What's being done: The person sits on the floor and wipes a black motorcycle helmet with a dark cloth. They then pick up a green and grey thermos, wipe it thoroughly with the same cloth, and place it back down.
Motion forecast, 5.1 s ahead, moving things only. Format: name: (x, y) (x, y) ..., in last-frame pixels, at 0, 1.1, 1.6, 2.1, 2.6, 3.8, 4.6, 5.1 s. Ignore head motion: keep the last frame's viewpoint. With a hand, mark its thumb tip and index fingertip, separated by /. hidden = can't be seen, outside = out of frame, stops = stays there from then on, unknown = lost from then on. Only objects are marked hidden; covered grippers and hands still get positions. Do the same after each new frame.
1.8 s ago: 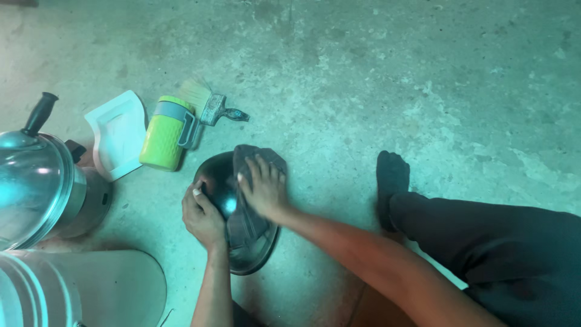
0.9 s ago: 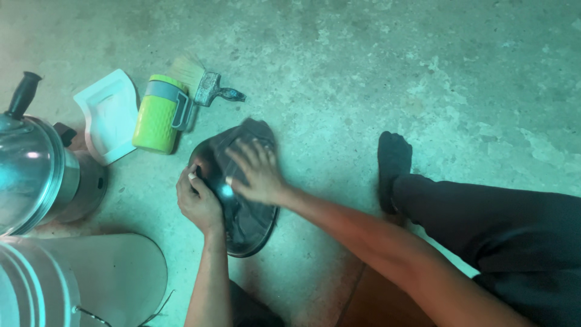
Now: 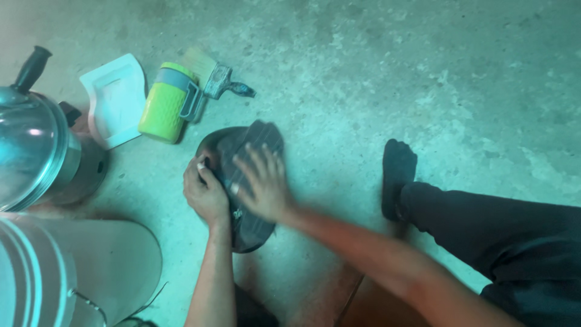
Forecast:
black motorcycle helmet: (236, 186) (246, 182) (248, 182) (248, 185) (245, 189) (250, 176) stops
dark plaid cloth: (249, 182) (243, 174) (238, 211) (220, 196) (219, 207) (217, 188) (215, 184) (221, 169)
left hand: (201, 166)/(203, 158) (217, 166)/(194, 150) (207, 169)/(199, 167) (225, 178)/(205, 159) (197, 166)/(187, 161) (206, 141)/(191, 141) (208, 153)/(199, 138) (234, 164)/(224, 145)
right hand: (238, 190)/(239, 159) (213, 145)/(198, 155) (251, 133)/(248, 123) (237, 153)/(241, 136) (241, 156)/(241, 142) (247, 144)/(252, 130) (252, 140)/(261, 126) (250, 143)/(255, 130)

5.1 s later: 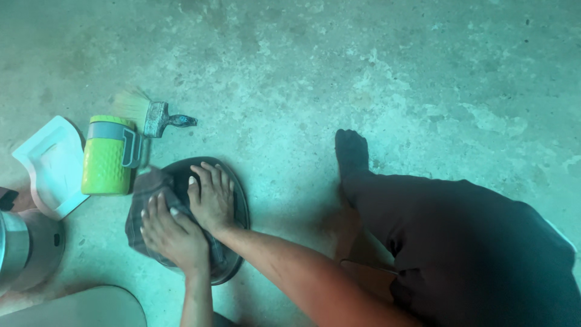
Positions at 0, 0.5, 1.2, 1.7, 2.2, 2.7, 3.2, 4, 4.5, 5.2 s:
dark plaid cloth: (165, 220) (169, 230) (166, 238) (154, 216) (169, 197) (175, 220) (180, 228) (180, 225) (180, 195) (203, 208)
left hand: (177, 211)/(162, 194) (154, 184)/(146, 172) (133, 196)/(136, 195) (163, 206)/(150, 199) (182, 200)/(176, 181) (155, 181)/(148, 174) (148, 211)/(139, 206) (159, 206)/(144, 194) (181, 159)/(185, 150) (153, 192)/(145, 169)
right hand: (191, 183)/(195, 168) (191, 185)/(193, 172) (192, 185)/(194, 176) (188, 187)/(190, 179) (191, 179)/(194, 169) (197, 177)/(198, 167) (198, 175)/(199, 165) (199, 178)/(198, 167) (204, 174)/(208, 158) (181, 194)/(189, 166)

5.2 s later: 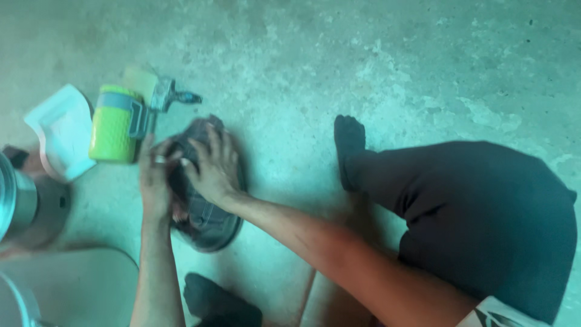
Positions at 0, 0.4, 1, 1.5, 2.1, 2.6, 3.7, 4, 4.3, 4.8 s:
black motorcycle helmet: (202, 189) (195, 193) (186, 189) (194, 187) (196, 182) (200, 181) (210, 135) (201, 128) (206, 127) (206, 127)
dark plaid cloth: (204, 180) (214, 184) (203, 174) (215, 185) (224, 183) (206, 172) (241, 144) (225, 130) (199, 132) (201, 134)
green and grey thermos: (116, 124) (116, 124) (116, 124) (116, 124) (116, 124) (116, 124) (116, 124) (116, 124) (116, 124) (129, 119)
left hand: (158, 158)/(152, 137) (160, 177)/(151, 165) (158, 174)/(155, 164) (159, 176)/(154, 166) (165, 177)/(160, 163) (163, 181)/(136, 177) (178, 133)/(163, 134) (157, 134)/(157, 138) (153, 141)/(146, 131) (164, 140)/(147, 125)
right hand: (185, 165)/(194, 138) (173, 181)/(191, 144) (185, 212)/(177, 178) (202, 177)/(199, 151) (208, 165)/(212, 143) (189, 175)/(175, 159) (243, 103)/(255, 97) (219, 125)/(220, 106) (199, 162)/(180, 154) (205, 172)/(183, 160)

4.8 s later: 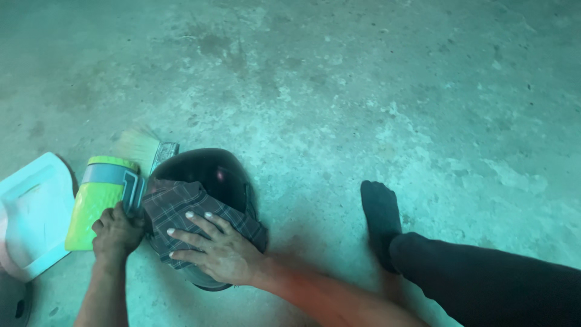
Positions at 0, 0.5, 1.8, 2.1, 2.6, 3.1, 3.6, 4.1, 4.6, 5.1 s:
dark plaid cloth: (195, 221) (192, 225) (186, 244) (197, 249) (200, 285) (122, 287) outside (226, 319) (202, 320) outside
green and grey thermos: (103, 203) (103, 201) (118, 234) (147, 282) (143, 317) outside hidden outside outside outside
left hand: (139, 218)/(119, 200) (130, 229)/(101, 214) (157, 246)/(130, 258) (180, 281)/(137, 321) (163, 293)/(123, 326) outside outside outside outside outside
right hand: (200, 267)/(174, 256) (201, 270)/(174, 258) (180, 265)/(156, 248) (179, 244)/(168, 226) (195, 251)/(193, 233) outside/(38, 305) outside (189, 290)/(160, 252) (161, 280)/(138, 223) outside/(101, 313)

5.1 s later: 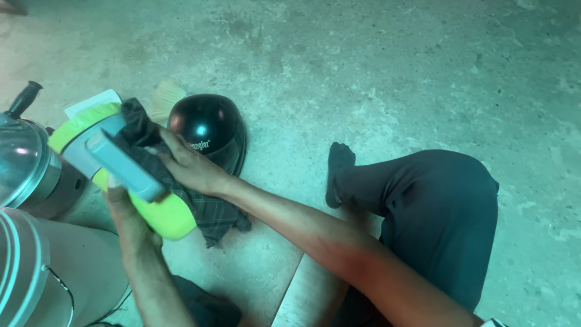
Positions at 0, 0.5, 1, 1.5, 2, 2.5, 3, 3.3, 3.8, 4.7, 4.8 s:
dark plaid cloth: (189, 186) (190, 174) (188, 166) (188, 159) (196, 169) (200, 176) (202, 172) (215, 178) (213, 168) (229, 180) (195, 174)
green and grey thermos: (123, 173) (147, 167) (149, 167) (154, 171) (148, 166) (139, 169) (140, 163) (151, 163) (156, 163) (127, 161) (107, 171)
left hand: (106, 192)/(126, 172) (126, 179)/(135, 163) (116, 185)/(138, 165) (122, 194)/(148, 172) (128, 177)/(141, 160) (132, 172)/(131, 162) (129, 167)/(126, 162) (117, 184)/(138, 158) (119, 184)/(144, 158) (90, 185)/(117, 149) (78, 196)/(95, 163)
right hand: (152, 149)/(153, 121) (167, 135)/(166, 109) (154, 128)/(154, 101) (159, 126)/(153, 102) (165, 137)/(167, 111) (165, 145)/(166, 127) (168, 135)/(170, 119) (176, 131)/(168, 123) (180, 123)/(165, 117) (186, 132)/(183, 146) (176, 145)/(173, 147)

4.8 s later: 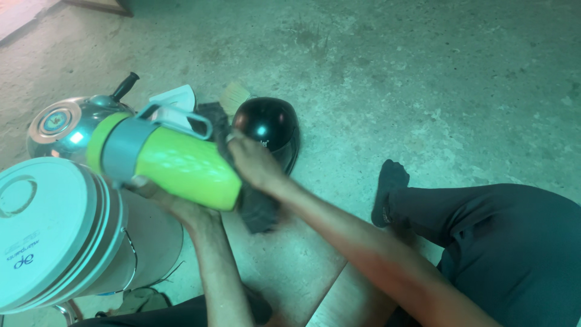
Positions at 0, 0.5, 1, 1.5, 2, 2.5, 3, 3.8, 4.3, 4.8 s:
dark plaid cloth: (241, 173) (207, 166) (223, 167) (238, 155) (230, 145) (209, 157) (239, 161) (201, 185) (197, 183) (231, 189)
green and grey thermos: (166, 162) (177, 162) (172, 158) (201, 166) (205, 162) (188, 162) (209, 172) (174, 180) (166, 178) (189, 176)
left hand: (141, 182)/(157, 152) (167, 162)/(149, 156) (164, 155)/(141, 159) (190, 158)/(175, 154) (191, 160)/(182, 150) (178, 163)/(156, 157) (167, 175)/(180, 143) (160, 174)/(142, 174) (157, 174)/(138, 170) (164, 166)/(159, 158)
right hand: (227, 144)/(223, 145) (203, 185)/(177, 155) (200, 176)/(182, 138) (204, 152)/(185, 116) (197, 148)/(182, 114) (199, 164)/(180, 128) (217, 141)/(202, 105) (192, 202)/(169, 166) (189, 206)/(164, 171) (199, 174)/(189, 134)

